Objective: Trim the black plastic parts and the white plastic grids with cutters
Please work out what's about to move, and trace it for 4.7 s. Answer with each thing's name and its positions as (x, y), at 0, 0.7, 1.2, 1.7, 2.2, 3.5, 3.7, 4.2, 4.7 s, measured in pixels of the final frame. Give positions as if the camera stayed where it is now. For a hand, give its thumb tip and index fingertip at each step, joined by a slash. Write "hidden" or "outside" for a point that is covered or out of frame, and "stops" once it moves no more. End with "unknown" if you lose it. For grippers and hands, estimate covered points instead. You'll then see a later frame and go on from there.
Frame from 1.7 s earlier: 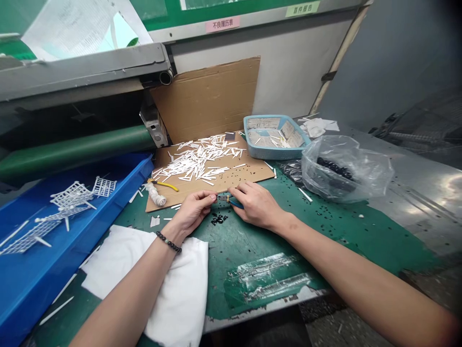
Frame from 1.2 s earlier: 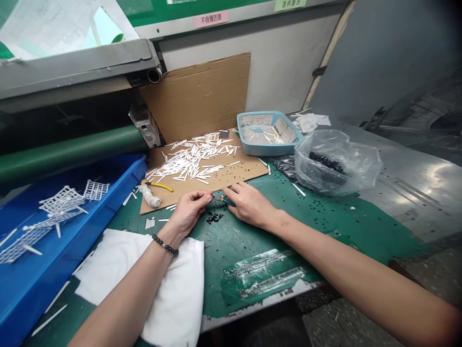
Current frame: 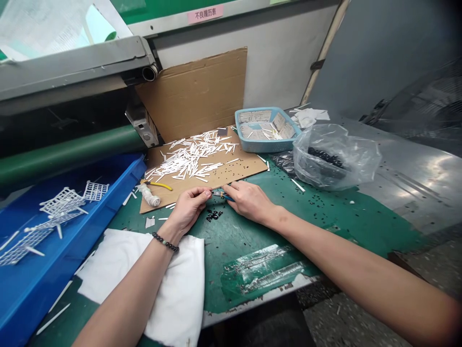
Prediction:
blue-handled cutters: (225, 196) (237, 189) (236, 187) (228, 195) (227, 198) (225, 199) (231, 194) (233, 190) (231, 193)
bunch of small black plastic parts: (210, 194) (201, 206) (190, 200) (205, 197) (209, 200) (210, 200) (196, 203) (203, 198) (209, 193)
left hand: (213, 193)/(212, 191) (213, 212)/(213, 211) (199, 192)/(197, 192) (208, 197)/(208, 197) (211, 202)/(211, 200) (212, 200)/(207, 205) (200, 199)/(200, 197) (222, 214)/(222, 215) (214, 192)/(208, 199)
right hand: (229, 199)/(224, 192) (245, 185)/(238, 184) (244, 184)/(235, 181) (236, 197)/(225, 189) (235, 199)/(222, 192) (228, 199)/(228, 197) (232, 196)/(228, 190) (234, 192)/(230, 186) (232, 193)/(227, 186)

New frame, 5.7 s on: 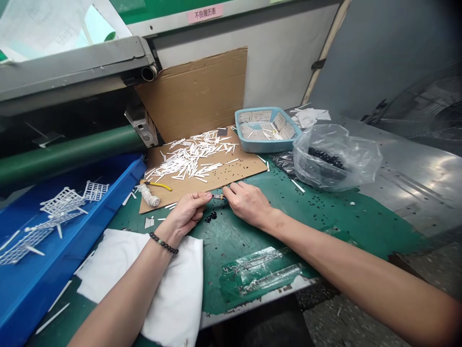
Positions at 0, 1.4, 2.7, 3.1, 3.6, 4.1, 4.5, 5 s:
blue-handled cutters: (225, 198) (234, 188) (228, 196) (226, 196) (224, 199) (235, 187) (236, 181) (229, 189)
bunch of small black plastic parts: (212, 197) (205, 209) (207, 195) (209, 195) (211, 198) (192, 200) (203, 215) (202, 201)
left hand: (214, 196)/(208, 200) (212, 217)/(210, 218) (208, 193)/(207, 199) (212, 193)/(208, 198) (215, 198)/(209, 202) (197, 194)/(197, 194) (209, 216)/(209, 219) (204, 200)/(200, 206)
right hand: (230, 193)/(229, 196) (238, 188)/(232, 182) (229, 198)/(229, 191) (227, 198)/(229, 192) (232, 196)/(229, 199) (235, 192)/(233, 176) (230, 185)/(230, 178) (225, 195)/(223, 181)

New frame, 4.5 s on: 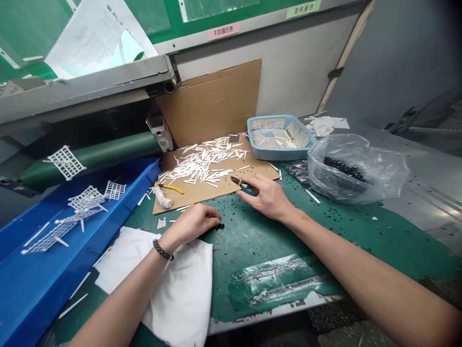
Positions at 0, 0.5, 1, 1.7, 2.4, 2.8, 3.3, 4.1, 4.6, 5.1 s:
blue-handled cutters: (247, 188) (239, 195) (229, 205) (229, 210) (234, 200) (236, 200) (234, 205) (229, 211) (235, 202) (236, 201)
bunch of small black plastic parts: (213, 220) (212, 206) (210, 199) (213, 205) hidden hidden (209, 207) (214, 208) (197, 213) (203, 208)
left hand: (219, 221)/(219, 224) (215, 205)/(211, 210) (211, 199)/(202, 205) (216, 205)/(211, 209) (215, 213)/(214, 220) (211, 230)/(218, 234) (213, 206)/(209, 211) (217, 206)/(210, 212) (202, 206)/(203, 206) (221, 224)/(227, 226)
right hand: (241, 191)/(241, 184) (236, 201)/(234, 188) (226, 209)/(226, 198) (232, 215)/(231, 209) (232, 204)/(232, 196) (233, 204)/(233, 196) (229, 209)/(225, 194) (233, 215)/(228, 207) (233, 205)/(232, 198) (233, 204)/(231, 197)

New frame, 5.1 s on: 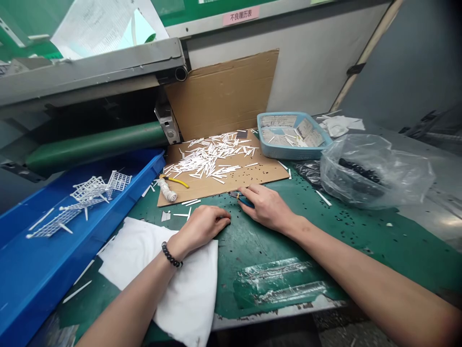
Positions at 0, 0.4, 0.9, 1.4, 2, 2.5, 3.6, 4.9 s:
blue-handled cutters: (244, 199) (242, 202) (237, 204) (237, 205) (237, 206) (242, 201) (245, 199) (239, 208)
bunch of small black plastic parts: (211, 203) (216, 200) (219, 199) (219, 199) (220, 201) (205, 208) hidden (222, 202)
left hand: (228, 221)/(234, 223) (220, 202)/(215, 206) (220, 199)/(215, 203) (222, 200)/(216, 204) (221, 201)/(215, 205) (213, 194)/(212, 203) (222, 223)/(219, 230) (224, 199)/(215, 208)
right hand: (241, 201)/(238, 194) (239, 204)/(235, 194) (236, 208)/(233, 197) (236, 209)/(233, 196) (237, 209)/(233, 201) (239, 203)/(236, 195) (240, 202)/(238, 192) (236, 211)/(231, 197)

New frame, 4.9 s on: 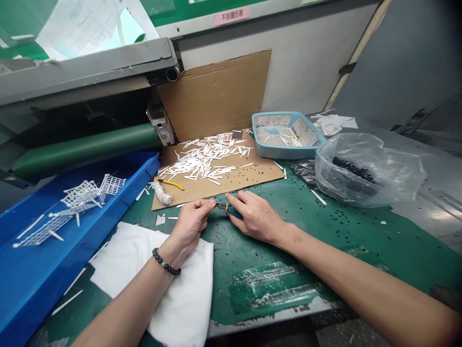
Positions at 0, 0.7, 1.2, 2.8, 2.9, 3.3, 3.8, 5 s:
blue-handled cutters: (233, 210) (236, 206) (239, 204) hidden (240, 196) (245, 201) (241, 204) (241, 204)
left hand: (218, 201)/(209, 211) (214, 200)/(206, 206) (210, 200)/(207, 206) (366, 102)/(356, 95) (347, 92)/(339, 83) (125, 131)/(113, 118) (148, 148)/(142, 144) (150, 154)/(153, 147)
right hand: (232, 213)/(226, 199) (232, 209)/(227, 198) (233, 206)/(229, 194) (241, 202)/(242, 192) (241, 202)/(244, 191) (237, 204)/(235, 189) unknown

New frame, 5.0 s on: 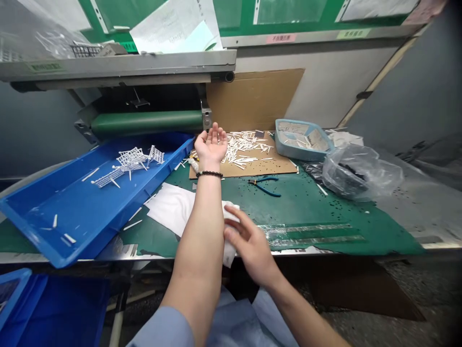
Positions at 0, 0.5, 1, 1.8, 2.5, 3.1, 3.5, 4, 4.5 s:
yellow cutters with a cloth-wrapped handle: (194, 164) (194, 164) (194, 164) (194, 164) (194, 157) (227, 171) (226, 187) (231, 187) (231, 184)
white plastic grid: (156, 154) (156, 154) (156, 154) (132, 174) (109, 189) (102, 162) (74, 203) (148, 217) (174, 217)
left hand: (208, 133)/(212, 128) (206, 141)/(200, 132) (180, 142)/(178, 136) (131, 174)/(135, 163) (102, 196)/(116, 181) (110, 170)/(95, 146) (90, 205)/(84, 185) (160, 223)/(149, 205) (188, 224)/(178, 207)
right hand: (228, 224)/(227, 205) (208, 240)/(208, 227) (185, 205)/(165, 195) (216, 188)/(210, 186) (194, 163)/(198, 163) (220, 179)/(219, 174) (221, 194)/(218, 187) (226, 190)/(222, 187) (224, 187)/(224, 186)

